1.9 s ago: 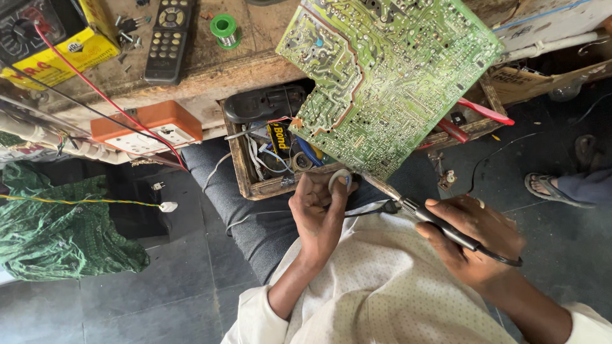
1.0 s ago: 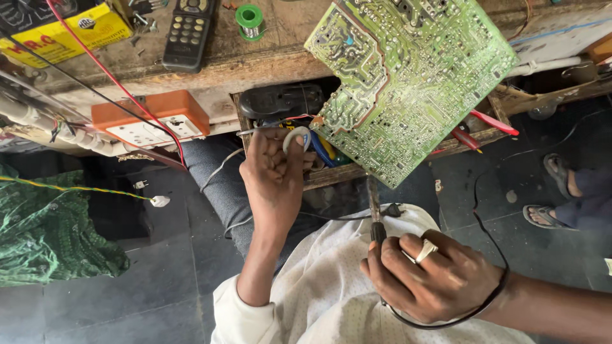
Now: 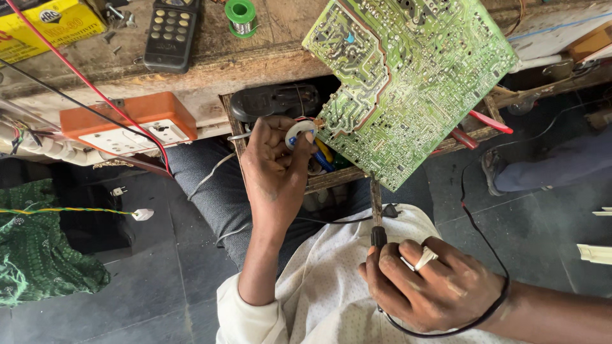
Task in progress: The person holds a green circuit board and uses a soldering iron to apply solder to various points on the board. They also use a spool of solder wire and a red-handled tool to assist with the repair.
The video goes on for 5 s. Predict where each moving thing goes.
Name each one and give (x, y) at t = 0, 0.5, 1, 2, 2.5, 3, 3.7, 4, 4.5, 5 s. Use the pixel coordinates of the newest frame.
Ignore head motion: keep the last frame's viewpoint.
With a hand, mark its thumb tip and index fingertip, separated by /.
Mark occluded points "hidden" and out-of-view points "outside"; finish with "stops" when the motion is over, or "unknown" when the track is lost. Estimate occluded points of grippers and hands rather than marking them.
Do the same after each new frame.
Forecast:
soldering iron with black handle: (379, 241) (377, 242) (403, 218) (457, 250) (446, 246) (441, 245) (447, 239) (465, 236) (467, 213) (478, 218)
small round white tin with blue label: (301, 135) (302, 134) (305, 134) (337, 159) (332, 162) (331, 163) (329, 164) (327, 163) (329, 163) (358, 179)
left hand: (309, 134)/(296, 127) (313, 135)/(299, 126) (315, 135)/(296, 126) (344, 161)/(333, 149) (341, 164)/(329, 152) (339, 163)/(327, 152) (338, 164)/(325, 153) (336, 165)/(323, 153) (337, 164)/(327, 153) (363, 183)/(336, 158)
right hand: (372, 264)/(375, 252) (373, 268)/(375, 254) (392, 242)/(389, 232) (450, 260)/(468, 249) (436, 257)/(453, 243) (434, 260)/(451, 244) (443, 249)/(459, 239) (470, 241)/(471, 230) (485, 212)/(472, 217) (499, 226)/(488, 219)

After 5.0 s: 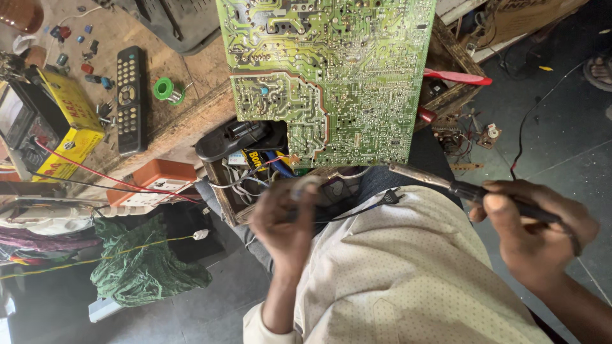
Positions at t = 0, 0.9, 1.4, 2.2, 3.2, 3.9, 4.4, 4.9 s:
soldering iron with black handle: (473, 193) (436, 216) (435, 212) (429, 206) (433, 213) (436, 214) (432, 219) (428, 219)
small round white tin with blue label: (306, 187) (350, 178) (349, 177) stops
left hand: (313, 189)/(277, 175) (353, 175)/(343, 179) (353, 174)/(344, 177) (353, 175)/(345, 173) (350, 175)/(341, 174) stops
right hand: (497, 199)/(491, 191) (435, 226)/(447, 211) (432, 229)/(440, 210) (431, 232)/(424, 196) (429, 231)/(435, 199) (424, 229)/(438, 199) (422, 233)/(436, 204) (422, 234)/(437, 207)

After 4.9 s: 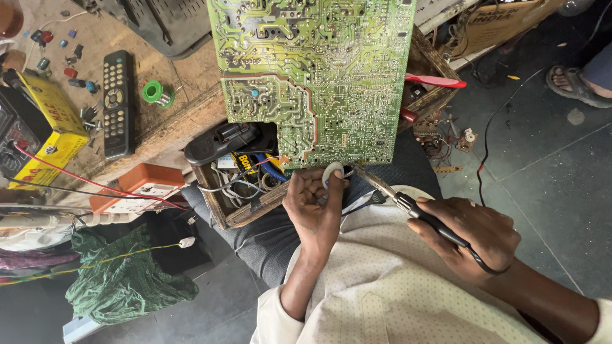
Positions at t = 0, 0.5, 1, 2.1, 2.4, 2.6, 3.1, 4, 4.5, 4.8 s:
soldering iron with black handle: (414, 209) (418, 212) (413, 217) (423, 216) (448, 213) (432, 217) (424, 215) (426, 215) (423, 211) (417, 213)
small round white tin with blue label: (333, 175) (319, 185) (318, 184) (334, 179) (333, 178) (335, 178) (333, 179) (333, 181) (332, 181) (327, 184)
left hand: (337, 174)/(327, 173) (322, 184)/(313, 177) (319, 174)/(322, 171) (328, 167)/(333, 166) (326, 165)/(333, 167) (328, 167)/(335, 168) (328, 169)/(334, 167) (328, 171)/(336, 172) (327, 171)/(333, 167) (329, 177)/(327, 170)
right hand: (409, 225)/(421, 198) (414, 227)/(427, 202) (409, 230)/(422, 211) (429, 232)/(438, 205) (455, 229)/(471, 217) (428, 228)/(444, 211) (418, 229)/(434, 210) (420, 229)/(439, 212) (411, 223)/(433, 203) (409, 225)/(430, 203)

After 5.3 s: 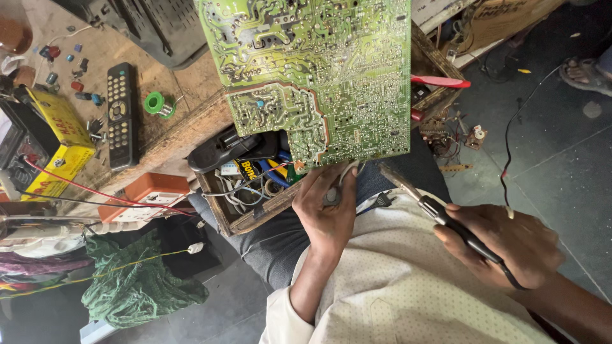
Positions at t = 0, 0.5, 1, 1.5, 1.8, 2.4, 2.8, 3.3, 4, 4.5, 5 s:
soldering iron with black handle: (443, 217) (429, 215) (422, 217) (424, 211) (427, 209) (427, 211) (428, 210) (435, 205) (463, 102) (465, 96) (466, 101)
small round white tin with blue label: (348, 173) (348, 168) (350, 168) (353, 165) (353, 165) (353, 166) (354, 165) (350, 162) (367, 189) stops
left hand: (350, 173)/(343, 162) (352, 167)/(342, 156) (352, 166)/(344, 155) (352, 167)/(344, 155) (352, 168)/(345, 156) (351, 167)/(343, 157) (353, 168)/(343, 156) (349, 165)/(340, 154) (369, 194)/(352, 154) stops
right hand: (438, 225)/(454, 207) (424, 229)/(441, 208) (417, 230)/(430, 211) (416, 219)/(436, 212) (419, 217)/(439, 212) (419, 223)/(441, 211) (423, 221)/(443, 211) (439, 209)/(455, 203) (490, 58)/(498, 95) (494, 56)/(496, 86) (497, 60)/(503, 92)

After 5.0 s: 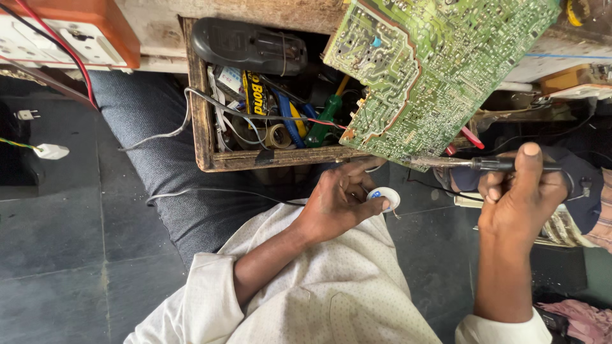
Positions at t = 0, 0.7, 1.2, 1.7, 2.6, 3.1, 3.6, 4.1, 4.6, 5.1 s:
soldering iron with black handle: (486, 163) (446, 231) (436, 231) (432, 231) (426, 234) (432, 239) (431, 240) (481, 231) (473, 235) (474, 236)
small round white tin with blue label: (383, 199) (379, 202) (379, 204) (372, 201) (370, 204) (371, 205) (367, 207) (372, 198) (368, 184) (358, 183)
green circuit board: (437, 61) (437, 61) (437, 61) (437, 61) (437, 61) (437, 61) (437, 61) (437, 61) (438, 37) (427, 44)
left hand: (388, 205)/(381, 156) (384, 209)/(380, 159) (382, 212)/(380, 155) (375, 207)/(373, 157) (373, 209)/(371, 160) (373, 210)/(373, 159) (370, 213)/(369, 159) (375, 200)/(377, 187) (388, 171)/(384, 168) (379, 172)/(371, 174)
right hand: (531, 148)/(516, 172) (451, 247)/(464, 231) (434, 244)/(452, 231) (430, 238)/(451, 230) (419, 245)/(443, 233) (426, 248)/(445, 238) (419, 244)/(444, 235) (487, 243)/(496, 232) (484, 243)/(486, 232) (487, 252)/(486, 234)

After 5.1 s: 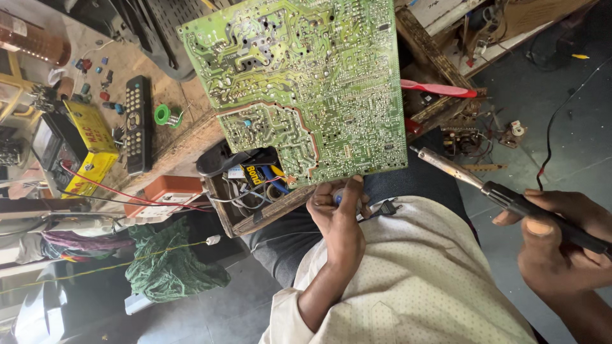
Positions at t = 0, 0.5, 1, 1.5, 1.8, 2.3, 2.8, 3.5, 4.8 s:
soldering iron with black handle: (509, 199) (510, 202) (513, 202) (511, 203) (510, 202) (505, 200) (504, 197) (503, 197) (540, 168)
small round white tin with blue label: (342, 198) (343, 199) hidden hidden hidden hidden hidden hidden (371, 145)
left hand: (357, 180)/(356, 183) (359, 178)/(356, 182) (357, 177)/(352, 180) (357, 177)/(354, 179) (357, 178)/(352, 179) (356, 177)/(353, 181) (354, 174)/(351, 180) (352, 176)/(353, 183) (378, 150)/(373, 126)
right hand: (530, 214)/(531, 189) (531, 219)/(531, 194) (532, 216)/(532, 194) (529, 213)/(531, 194) (529, 213)/(530, 194) (520, 214)/(524, 191) (523, 208)/(526, 187) (521, 206)/(524, 186) (554, 196)/(568, 170)

